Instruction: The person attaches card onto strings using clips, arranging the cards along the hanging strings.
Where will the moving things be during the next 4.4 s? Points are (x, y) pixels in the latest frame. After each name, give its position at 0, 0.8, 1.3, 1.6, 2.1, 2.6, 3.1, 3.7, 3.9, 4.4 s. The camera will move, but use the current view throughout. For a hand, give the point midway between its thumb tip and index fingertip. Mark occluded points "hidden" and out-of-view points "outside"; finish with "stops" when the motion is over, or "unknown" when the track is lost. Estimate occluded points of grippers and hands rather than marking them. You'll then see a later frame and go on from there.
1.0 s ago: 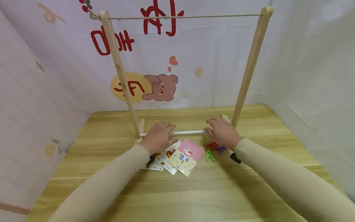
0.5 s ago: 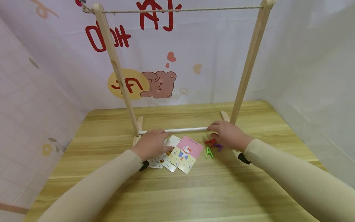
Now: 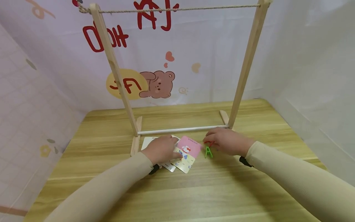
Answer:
pink and yellow rabbit card: (186, 154) (186, 154) (187, 154) (186, 154) (185, 154) (186, 154) (184, 153) (182, 149) (183, 146) (182, 134)
green clip: (208, 152) (210, 155) (211, 157) (212, 157) (212, 158) hidden hidden hidden (208, 144) (209, 137)
left hand: (180, 151) (181, 157) (183, 155) (182, 155) (183, 153) (184, 152) (182, 143) (182, 139) (183, 137) (179, 126)
right hand: (209, 145) (211, 156) (211, 157) (212, 158) (211, 158) (210, 158) (211, 156) (209, 149) (209, 146) (208, 140)

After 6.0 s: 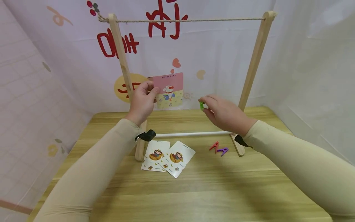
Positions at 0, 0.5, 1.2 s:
pink and yellow rabbit card: (169, 91) (164, 77) (157, 60)
green clip: (201, 105) (191, 81) (176, 46)
left hand: (158, 87) (153, 73) (145, 56)
right hand: (202, 106) (192, 81) (177, 45)

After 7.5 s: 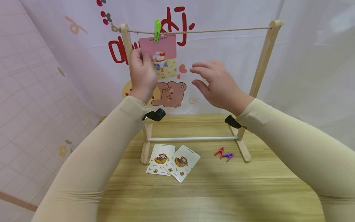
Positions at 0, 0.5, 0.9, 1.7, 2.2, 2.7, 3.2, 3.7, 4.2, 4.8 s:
left hand: (148, 49) (149, 50) (149, 55) (168, 100) (180, 124) (183, 139) (185, 148) (186, 153) (185, 161) (185, 162)
right hand: (192, 75) (203, 102) (210, 116) (217, 131) (217, 138) (217, 145) (218, 149) (219, 152) (219, 155) (218, 157)

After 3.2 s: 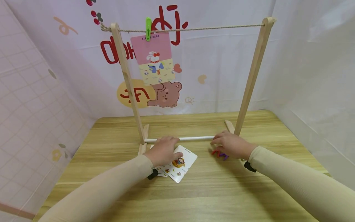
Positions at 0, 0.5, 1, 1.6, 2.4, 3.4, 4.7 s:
left hand: (181, 148) (183, 153) (182, 161) (182, 161) (182, 161) (182, 162) (183, 159)
right hand: (215, 148) (216, 151) (216, 154) (215, 155) (215, 156) stops

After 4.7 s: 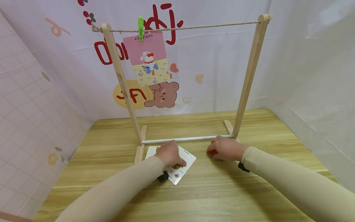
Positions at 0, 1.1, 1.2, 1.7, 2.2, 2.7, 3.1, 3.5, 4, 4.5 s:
white monkey card: (177, 164) (178, 166) (178, 166) (179, 166) (179, 165) (177, 163) (177, 163) (179, 161) (180, 155) (181, 146)
red clip: (211, 152) (211, 152) (211, 152) (211, 152) (211, 151) (211, 149) (212, 147) (212, 145) (212, 140) (214, 134)
left hand: (182, 160) (181, 161) (181, 162) (182, 160) (181, 153) (181, 148) (183, 146) (184, 143) (186, 141) (184, 133)
right hand: (212, 157) (212, 157) (212, 157) (213, 157) (212, 156) (212, 154) (212, 153) (211, 150) (211, 143) (212, 138)

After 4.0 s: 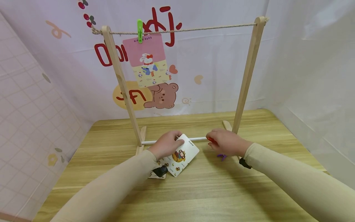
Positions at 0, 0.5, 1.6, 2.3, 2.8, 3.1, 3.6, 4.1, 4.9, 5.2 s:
white monkey card: (179, 155) (181, 147) (182, 127) (183, 115) (183, 108) (183, 104) (185, 96) (185, 88) (181, 71) (179, 66)
red clip: (211, 140) (213, 134) (211, 119) (210, 109) (209, 102) (208, 98) (206, 87) (205, 75) (197, 54) (192, 47)
left hand: (185, 141) (183, 134) (179, 117) (178, 106) (177, 99) (177, 94) (179, 86) (178, 77) (172, 59) (170, 53)
right hand: (210, 143) (211, 138) (211, 122) (211, 111) (210, 104) (210, 99) (209, 89) (208, 75) (202, 52) (197, 44)

